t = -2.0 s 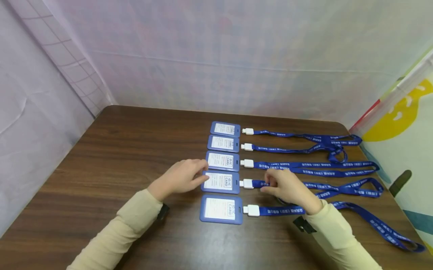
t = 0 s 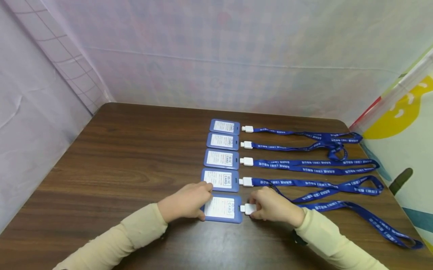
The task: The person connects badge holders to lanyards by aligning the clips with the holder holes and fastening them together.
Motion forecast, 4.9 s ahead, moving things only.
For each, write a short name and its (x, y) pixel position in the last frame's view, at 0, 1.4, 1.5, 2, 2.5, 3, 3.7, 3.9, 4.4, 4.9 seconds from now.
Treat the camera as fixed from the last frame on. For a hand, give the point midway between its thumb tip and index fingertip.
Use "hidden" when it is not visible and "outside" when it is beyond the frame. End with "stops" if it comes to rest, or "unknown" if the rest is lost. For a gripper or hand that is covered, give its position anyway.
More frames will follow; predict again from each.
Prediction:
left hand: (204, 212) (203, 212) (203, 211) (204, 211) (213, 196) (212, 188) (209, 184) (207, 184) (205, 181) (205, 175)
right hand: (248, 211) (245, 210) (244, 211) (244, 210) (243, 202) (244, 196) (243, 186) stops

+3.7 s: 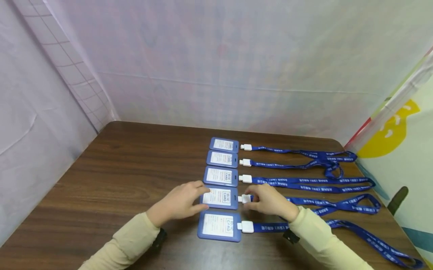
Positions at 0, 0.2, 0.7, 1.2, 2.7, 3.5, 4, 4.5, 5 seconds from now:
left hand: (208, 198) (206, 198) (205, 195) (205, 189) (202, 199) (202, 199) (203, 199) (203, 198) (205, 194)

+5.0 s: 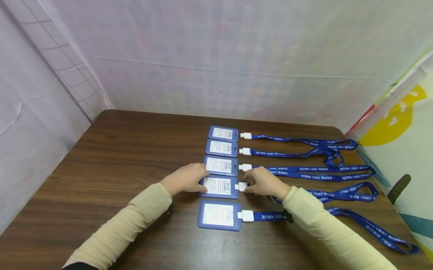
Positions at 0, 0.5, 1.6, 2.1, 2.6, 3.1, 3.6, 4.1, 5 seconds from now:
blue lanyard with white clip: (318, 194) (329, 194) stops
left hand: (204, 186) (204, 177) (202, 173) (204, 166) (207, 157) (209, 161) (208, 166) stops
right hand: (242, 186) (248, 179) (246, 169) stops

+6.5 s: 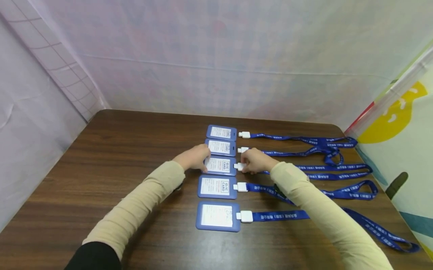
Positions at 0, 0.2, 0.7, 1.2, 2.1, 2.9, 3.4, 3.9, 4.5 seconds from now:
left hand: (205, 167) (205, 168) (205, 167) (206, 164) (204, 159) (198, 155) (198, 153) (199, 147) (205, 141)
right hand: (241, 169) (240, 169) (240, 169) (240, 168) (250, 162) (246, 153) stops

